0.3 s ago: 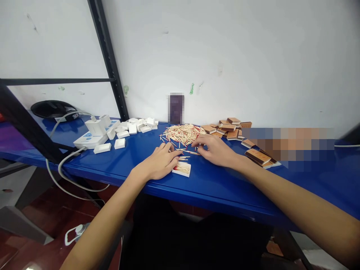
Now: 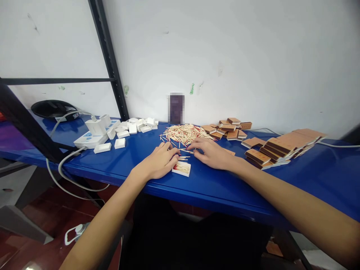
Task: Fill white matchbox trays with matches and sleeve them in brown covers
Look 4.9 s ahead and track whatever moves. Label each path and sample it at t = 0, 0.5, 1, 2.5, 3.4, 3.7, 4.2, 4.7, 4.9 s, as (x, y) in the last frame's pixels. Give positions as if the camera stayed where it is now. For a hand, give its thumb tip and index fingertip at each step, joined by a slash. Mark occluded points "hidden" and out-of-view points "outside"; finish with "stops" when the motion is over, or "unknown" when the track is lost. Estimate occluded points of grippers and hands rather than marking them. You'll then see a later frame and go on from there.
left hand: (178, 155)/(181, 156) (177, 151)/(170, 161) (168, 152)/(174, 155) (172, 151)/(172, 154) (176, 154)/(176, 158) (179, 154)/(182, 154) (177, 156)/(176, 159) stops
right hand: (193, 151)/(187, 152) (194, 151)/(186, 151) (182, 147)/(183, 151) (190, 150)/(183, 152) (181, 158)/(177, 158) (181, 156)/(177, 157) stops

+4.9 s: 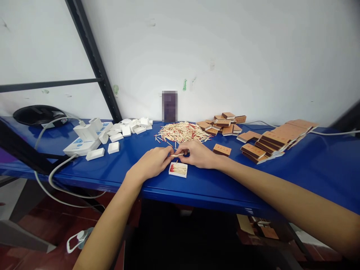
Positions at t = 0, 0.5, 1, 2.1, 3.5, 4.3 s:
small bunch of red-tipped matches: (177, 155) (176, 155) (179, 152) (184, 153) (179, 163) (181, 166)
left hand: (174, 156)/(171, 159) (173, 156)/(170, 159) (175, 154)/(172, 156) (183, 167)/(174, 164) (177, 159)/(174, 165) (172, 164)/(170, 167)
right hand: (181, 157)/(176, 159) (179, 157)/(174, 158) (182, 154)/(177, 154) (188, 156)/(183, 156) (181, 163)/(174, 162) (184, 155)/(185, 158)

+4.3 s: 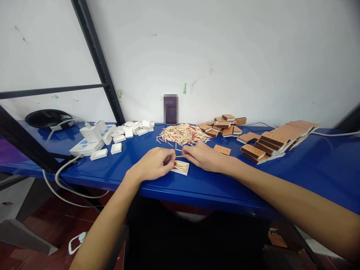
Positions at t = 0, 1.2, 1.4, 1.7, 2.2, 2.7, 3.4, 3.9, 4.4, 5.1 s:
white matchbox tray with matches: (180, 168) (179, 165) (180, 165) (181, 164) stops
left hand: (172, 163)/(170, 166) (180, 168)/(171, 161) (175, 167)/(173, 160) (170, 161)/(171, 162) (169, 150)/(164, 155) (168, 161)/(171, 157) (175, 158)/(177, 161) (171, 159)/(174, 157) (176, 160)/(177, 159) (177, 157)/(178, 157)
right hand: (184, 155)/(185, 158) (179, 162)/(171, 160) (181, 159)/(174, 158) (185, 163)/(181, 155) (186, 166)/(178, 151) (186, 166)/(175, 152) (183, 167)/(174, 152) (178, 167)/(180, 160) (183, 159)/(186, 163) (196, 154)/(191, 150)

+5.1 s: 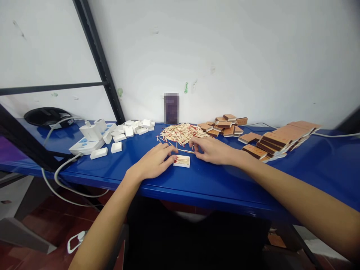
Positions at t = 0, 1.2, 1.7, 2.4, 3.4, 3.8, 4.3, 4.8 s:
left hand: (178, 156)/(179, 156) (181, 169)/(186, 153) (181, 170)/(189, 156) (182, 167)/(177, 165) (182, 169)/(177, 166) (182, 169)/(179, 164) (182, 168)/(179, 165) (182, 168)/(185, 163)
right hand: (197, 153)/(192, 149) (196, 151)/(190, 153) (189, 151)/(185, 152) (190, 153)/(184, 157) (194, 146)/(196, 148) (193, 149)/(194, 151) (199, 144)/(199, 146) (191, 146)/(188, 150)

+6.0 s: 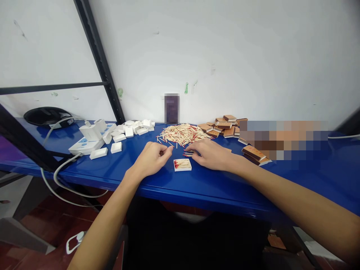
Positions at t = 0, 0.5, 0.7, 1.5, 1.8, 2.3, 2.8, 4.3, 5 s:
small bunch of red-tipped matches: (189, 154) (189, 154) (189, 154) (190, 155) (191, 157) (192, 156) (192, 156) (186, 161) (183, 162)
left hand: (173, 147)/(159, 160) (177, 151)/(173, 159) (176, 148)/(174, 155) (164, 151)/(170, 152) (172, 156)/(171, 159) (176, 160)/(174, 163) (177, 162)/(175, 165) (179, 171)/(177, 165) (172, 159)/(176, 162)
right hand: (190, 154)/(185, 153) (192, 154)/(184, 153) (190, 153)/(184, 154) (192, 158)/(190, 157) (191, 159)/(191, 160) (194, 160)/(192, 159) (197, 159)/(192, 159) (187, 165)/(182, 165) (186, 159)/(184, 160)

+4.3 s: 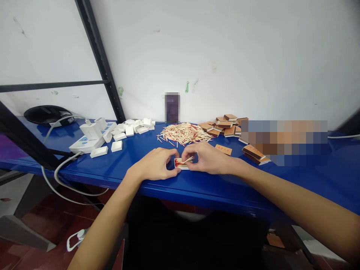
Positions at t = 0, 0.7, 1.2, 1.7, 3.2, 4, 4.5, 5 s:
left hand: (180, 170)/(177, 164) (173, 158)/(177, 160) (175, 161)/(171, 167) (178, 163)/(174, 167) (180, 169)/(181, 162) (182, 169)/(185, 159) (181, 169)/(185, 161) (181, 169)/(180, 164)
right hand: (188, 164)/(183, 164) (187, 157)/(185, 158) (187, 162)/(189, 163) (193, 157)/(186, 160) (195, 161)/(197, 163) (185, 166)/(182, 157) (188, 160)/(187, 159) (187, 159)/(185, 158)

